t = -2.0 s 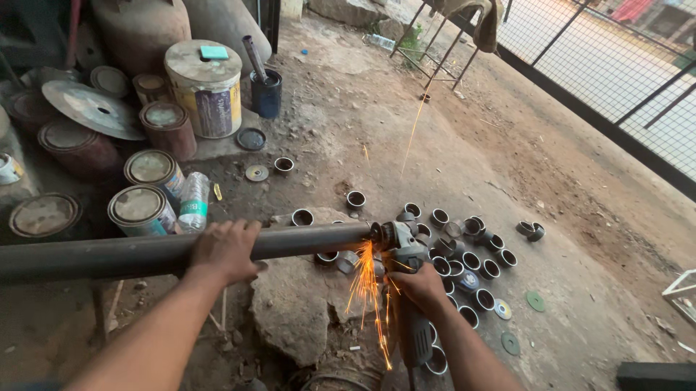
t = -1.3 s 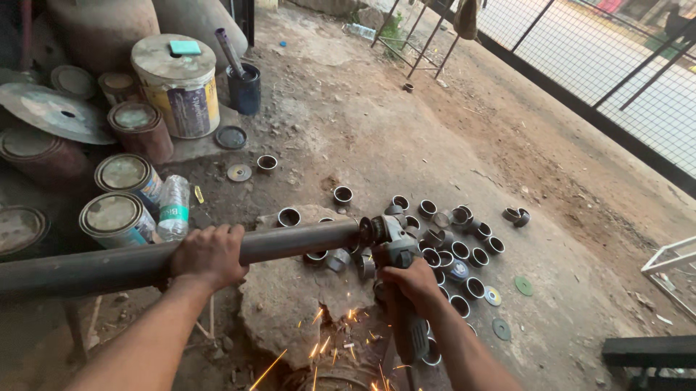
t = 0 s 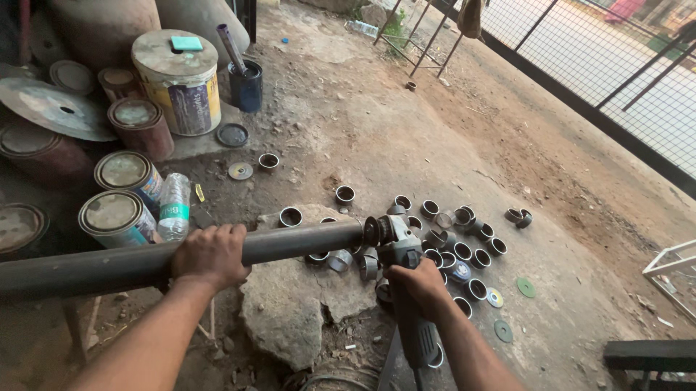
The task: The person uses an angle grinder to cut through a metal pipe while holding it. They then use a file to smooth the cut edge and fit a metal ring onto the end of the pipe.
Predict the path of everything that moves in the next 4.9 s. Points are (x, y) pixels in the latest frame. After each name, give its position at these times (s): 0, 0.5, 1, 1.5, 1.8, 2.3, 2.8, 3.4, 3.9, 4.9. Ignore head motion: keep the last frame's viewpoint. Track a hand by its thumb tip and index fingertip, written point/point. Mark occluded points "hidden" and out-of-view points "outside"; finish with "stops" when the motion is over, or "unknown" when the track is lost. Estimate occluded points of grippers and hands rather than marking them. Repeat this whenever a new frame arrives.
left hand: (242, 264)/(234, 242) (240, 263)/(234, 244) (243, 264)/(238, 240) (242, 272)/(238, 245) (244, 274)/(238, 244) (242, 272)/(235, 245) (242, 265)/(240, 244) (239, 249)/(248, 229) (233, 252)/(239, 242) (238, 255)/(242, 242)
right hand: (390, 272)/(394, 273) (386, 277)/(393, 277) (383, 276)/(392, 274) (385, 276)/(394, 261) (386, 276)/(392, 260) (382, 279)/(385, 276) (402, 272)/(408, 258) (390, 279)/(396, 262) stops

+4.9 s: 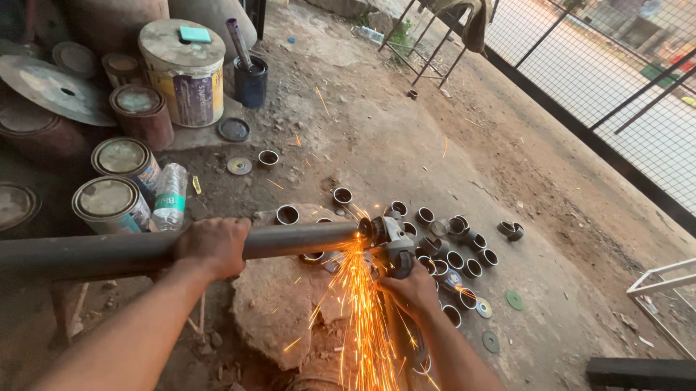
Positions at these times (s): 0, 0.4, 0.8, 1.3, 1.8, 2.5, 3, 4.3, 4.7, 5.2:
long metal pipe: (178, 250) (179, 251) (178, 249) (180, 251) (183, 252) (183, 249) (181, 249) (231, 241) (196, 244) (187, 250)
left hand: (235, 250)/(240, 237) (236, 261)/(240, 237) (236, 259)/(240, 237) (238, 261)/(240, 235) (237, 262)/(240, 237) (241, 247)/(245, 230) (242, 239)/(248, 223) (234, 252)/(234, 230) (244, 236)/(247, 221) (242, 245)/(247, 230)

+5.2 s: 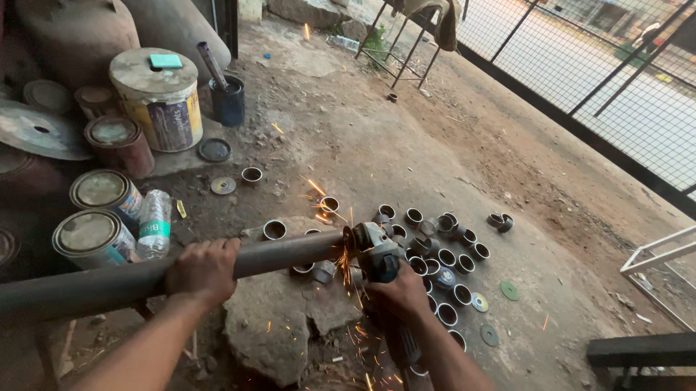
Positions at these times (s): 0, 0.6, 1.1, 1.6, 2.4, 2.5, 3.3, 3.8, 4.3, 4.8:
left hand: (228, 265)/(232, 249) (230, 278)/(233, 255) (230, 282)/(230, 256) (236, 270)/(241, 248) (232, 255)/(236, 244) (233, 256)/(236, 244) (232, 256)/(236, 244) (232, 257)/(238, 243) (235, 262)/(239, 244) (236, 273)/(240, 248)

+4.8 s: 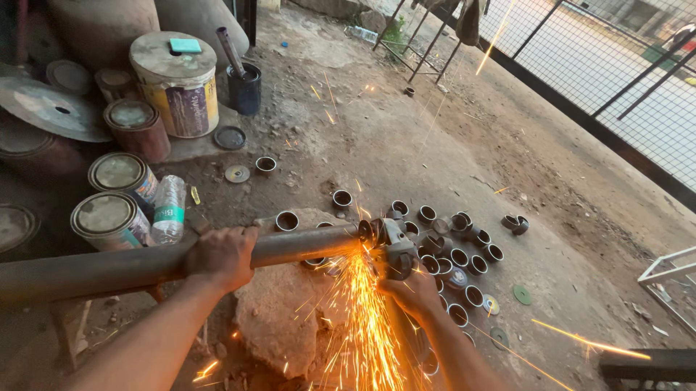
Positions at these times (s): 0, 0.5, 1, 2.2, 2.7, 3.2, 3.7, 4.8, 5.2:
left hand: (246, 261)/(252, 237) (247, 265)/(250, 238) (246, 262)/(249, 240) (243, 267)/(248, 240) (245, 272)/(245, 242) stops
right hand: (381, 284)/(391, 264) (384, 287)/(396, 263) (381, 287)/(396, 269) (380, 288)/(391, 266) (379, 291)/(397, 272) (378, 292)/(397, 277) stops

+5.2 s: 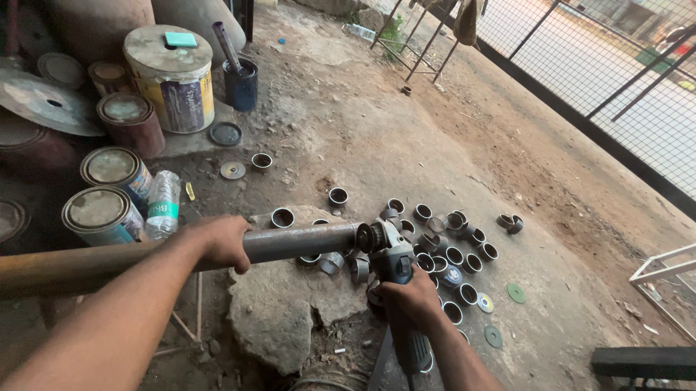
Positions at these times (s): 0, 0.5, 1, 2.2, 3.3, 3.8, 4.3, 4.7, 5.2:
angle grinder: (397, 274) (396, 275) (397, 275) (394, 267) (391, 269) (395, 262) (359, 295) (339, 307) (308, 299)
long metal pipe: (179, 257) (175, 256) (173, 257) (163, 261) (189, 254) (250, 255) (241, 265) stops
left hand: (241, 271)/(248, 242) (241, 270)/(248, 240) (242, 270)/(250, 242) (242, 265)/(244, 239) (243, 247)/(246, 234) (272, 280)/(274, 220) (357, 342)/(356, 335) (323, 353)/(313, 340) (291, 349)/(273, 331)
right hand: (381, 289)/(391, 274) (382, 290)/(393, 276) (381, 292)/(394, 276) (379, 280)/(393, 264) (376, 276)/(382, 266) (430, 242)/(389, 249) (395, 267)/(358, 271) (348, 288)/(374, 307) outside/(327, 366)

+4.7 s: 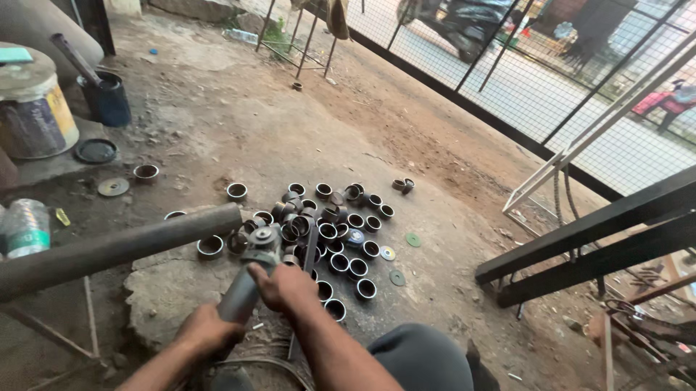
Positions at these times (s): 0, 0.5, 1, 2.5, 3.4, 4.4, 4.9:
angle grinder: (246, 285) (225, 292) (181, 302) (181, 313) stops
long metal pipe: (124, 245) (124, 245) (124, 245) (94, 239) (89, 248) (46, 276) (50, 272)
short metal ring: hidden hidden hidden hidden (297, 211) (256, 216) (253, 220)
left hand: (240, 332)/(231, 325) (216, 343)/(195, 333) (199, 342)/(175, 336) (160, 249)/(150, 209) (122, 269)/(119, 232) (116, 282)/(118, 237) (116, 283)/(117, 238)
right hand: (247, 263)/(281, 277) (202, 345)/(208, 316) (240, 330)/(247, 287) (314, 253)/(318, 254) (290, 217)/(293, 210) (256, 213)/(253, 199) (254, 203)/(238, 204)

